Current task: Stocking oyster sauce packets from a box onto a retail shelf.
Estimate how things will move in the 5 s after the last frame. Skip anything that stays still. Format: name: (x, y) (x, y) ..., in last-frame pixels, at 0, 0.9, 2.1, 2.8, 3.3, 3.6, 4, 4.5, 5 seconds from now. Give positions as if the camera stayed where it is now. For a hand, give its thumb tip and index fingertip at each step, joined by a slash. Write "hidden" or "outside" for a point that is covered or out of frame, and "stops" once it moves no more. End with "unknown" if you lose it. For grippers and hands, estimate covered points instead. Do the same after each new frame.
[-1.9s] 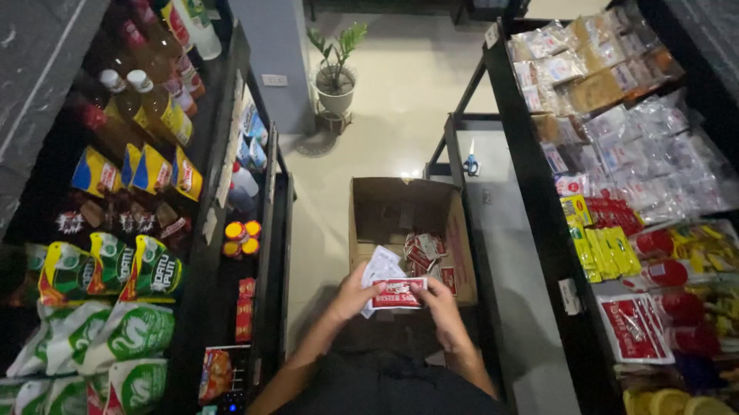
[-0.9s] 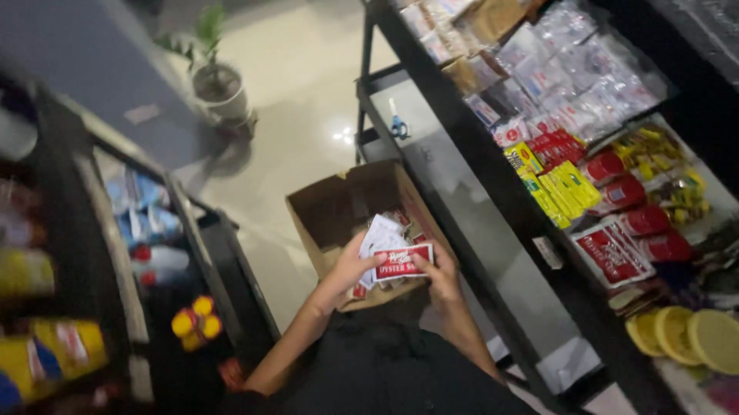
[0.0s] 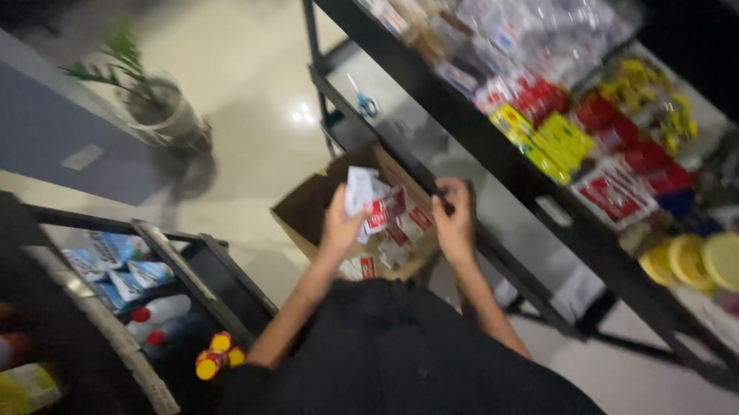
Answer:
red and white oyster sauce packet: (385, 211) (619, 202) (634, 209) (634, 209) (634, 209) (634, 209) hidden hidden hidden
red and white oyster sauce packet: (367, 193) (498, 210) (506, 217) (591, 223) (545, 232) (566, 233) (605, 199) (592, 203) (610, 208)
red and white oyster sauce packet: (357, 184) (493, 187) (496, 193) (515, 198) (522, 199) (547, 206) (536, 202) (523, 203) (554, 223)
left hand: (371, 207)/(359, 189) (493, 214)/(495, 196) (496, 214)/(499, 198) (511, 196)/(515, 185) (524, 232)/(529, 207) (543, 226)/(549, 204) (543, 216)/(546, 200) (524, 198)/(530, 192) (530, 230)/(559, 236)
right hand: (435, 199)/(442, 183) (628, 214)/(643, 209) (543, 211)/(549, 205) (546, 239)/(578, 233) (567, 239)/(585, 225) (565, 237)/(580, 229) (601, 203)/(615, 199) (579, 208)/(577, 212) (580, 222)/(560, 228)

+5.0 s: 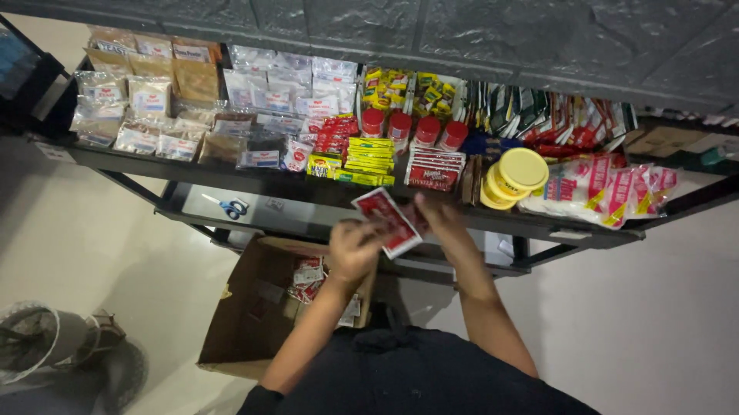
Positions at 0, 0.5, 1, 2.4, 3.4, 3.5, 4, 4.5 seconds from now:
red and white oyster sauce packet: (388, 222) (432, 176) (440, 169) hidden hidden hidden hidden hidden
left hand: (379, 239)/(396, 231) (396, 205)/(388, 187) (415, 172)/(425, 171) (332, 344)/(320, 343) (321, 369)/(314, 367) (314, 364)/(305, 359) (294, 339)/(292, 339) (299, 330)/(298, 331)
right hand: (420, 201)/(412, 214) (440, 177)/(446, 167) (454, 193)/(450, 184) (359, 309)/(357, 305) (370, 292)/(378, 289) (359, 293)/(364, 292) (332, 272)/(331, 259) (326, 281)/(308, 272)

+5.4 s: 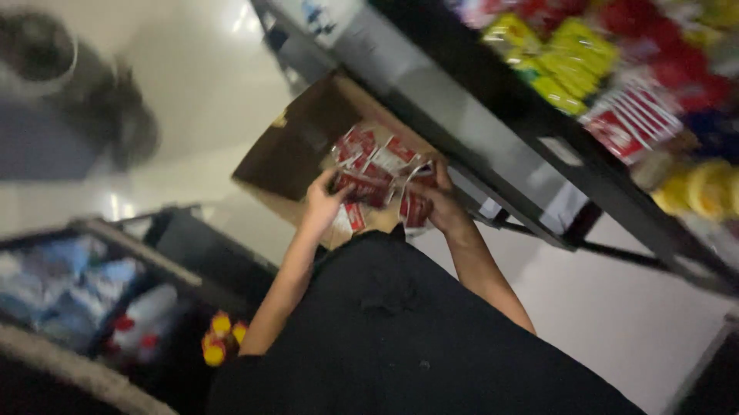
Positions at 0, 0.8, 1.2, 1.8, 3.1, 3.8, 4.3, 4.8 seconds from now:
red and white oyster sauce packet: (360, 184) (522, 189) (628, 151) (621, 155) hidden hidden hidden hidden
red and white oyster sauce packet: (410, 190) (499, 239) (579, 247) (626, 221) (609, 144) (642, 168) hidden hidden
red and white oyster sauce packet: (415, 203) (497, 255) (582, 266) (624, 247) (586, 231) (676, 146) (625, 129) (637, 198)
red and white oyster sauce packet: (416, 196) (508, 249) (599, 261) (639, 246) (615, 230) (600, 223) (601, 230) (619, 231)
left hand: (354, 185)/(349, 172) (505, 189)/(518, 166) (628, 134)/(646, 132) (617, 209)/(619, 203) (601, 154)/(582, 146) (656, 138)/(680, 111) (615, 126)/(629, 109) (629, 198)/(684, 170)
right hand: (411, 187)/(421, 157) (516, 246)/(541, 238) (598, 262)/(643, 255) (643, 242)/(692, 238) (604, 225)/(633, 211) (605, 220)/(631, 201) (592, 232)/(619, 214) (624, 212)/(619, 205)

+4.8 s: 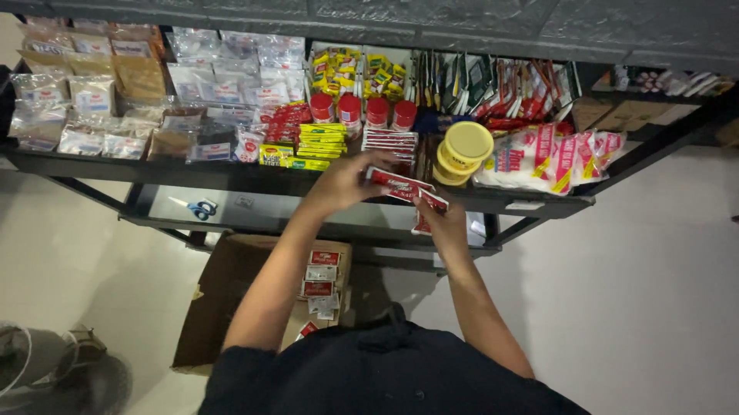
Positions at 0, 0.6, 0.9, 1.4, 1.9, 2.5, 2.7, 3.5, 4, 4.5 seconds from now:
red and white oyster sauce packet: (400, 186) (392, 163) (386, 166) hidden hidden hidden hidden hidden hidden hidden
red and white oyster sauce packet: (430, 212) (433, 208) (431, 202) (401, 155) (387, 167) (393, 166) stops
red and white oyster sauce packet: (307, 331) (307, 331) (307, 331) (307, 331) (307, 331) (307, 331) (307, 331) (307, 331) (317, 332) (290, 310)
strip of joined oyster sauce packets: hidden hidden hidden hidden hidden hidden hidden (297, 339) (294, 331) (290, 323)
left hand: (388, 189)/(393, 155) (378, 159)/(380, 142) (415, 198)/(408, 188) (380, 203)/(373, 194) (364, 203)/(359, 197) (334, 260)/(332, 250) (318, 329)/(312, 328) (298, 344)/(287, 340) (314, 339)/(303, 332) (287, 315)/(291, 310)
right hand: (417, 199)/(417, 196) (430, 204)/(435, 190) (435, 199)/(438, 190) (418, 156)/(419, 149) (372, 179)/(377, 174) (351, 242)/(341, 231) (343, 304)/(329, 291) (316, 326)/(314, 325) (317, 334)/(314, 332) (312, 304)/(317, 290)

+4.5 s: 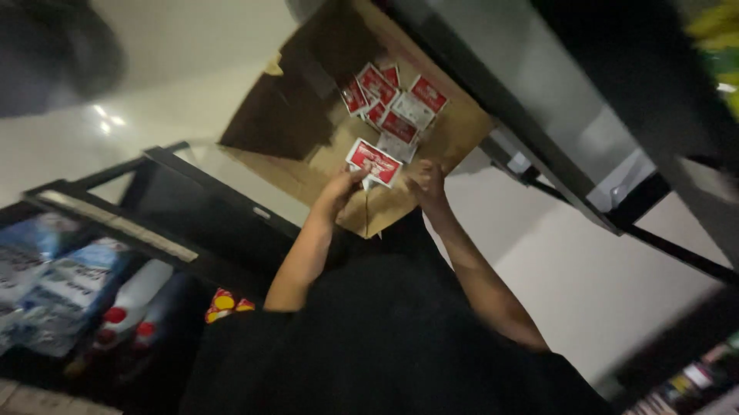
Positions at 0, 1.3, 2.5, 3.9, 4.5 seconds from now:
red and white oyster sauce packet: (375, 163) (652, 243) outside outside hidden
strip of joined oyster sauce packets: (367, 175) (582, 249) (650, 310) (641, 314) (442, 200)
left hand: (369, 166)/(372, 159) (596, 233)/(600, 209) (730, 255)/outside outside (467, 223)/(442, 176)
right hand: (408, 179)/(419, 163) (697, 266)/(703, 252) outside (700, 269)/(711, 262) (460, 172)/(454, 166)

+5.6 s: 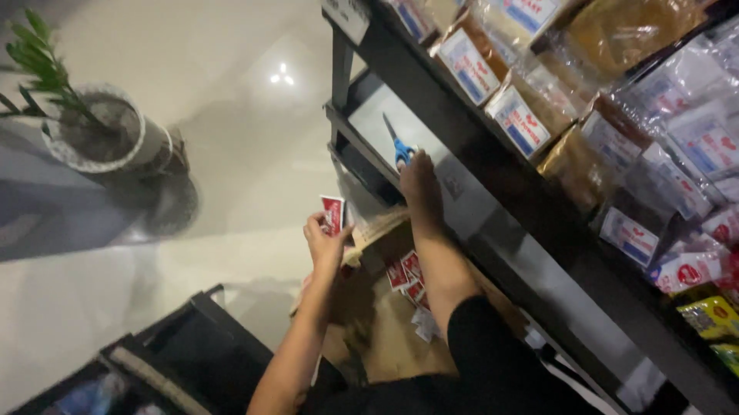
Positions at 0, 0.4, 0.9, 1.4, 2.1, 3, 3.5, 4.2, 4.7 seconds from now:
strip of joined oyster sauce packets: (333, 214) (335, 224) (364, 320) outside outside outside outside outside outside
blue-handled scissors: (400, 145) (425, 159) (439, 348) outside outside outside outside outside outside
left hand: (354, 222)/(327, 211) (360, 231)/(327, 220) (354, 306)/(360, 297) outside outside outside outside outside outside
right hand: (402, 161)/(416, 155) (427, 176)/(440, 174) (439, 365)/(426, 355) outside outside outside outside outside outside

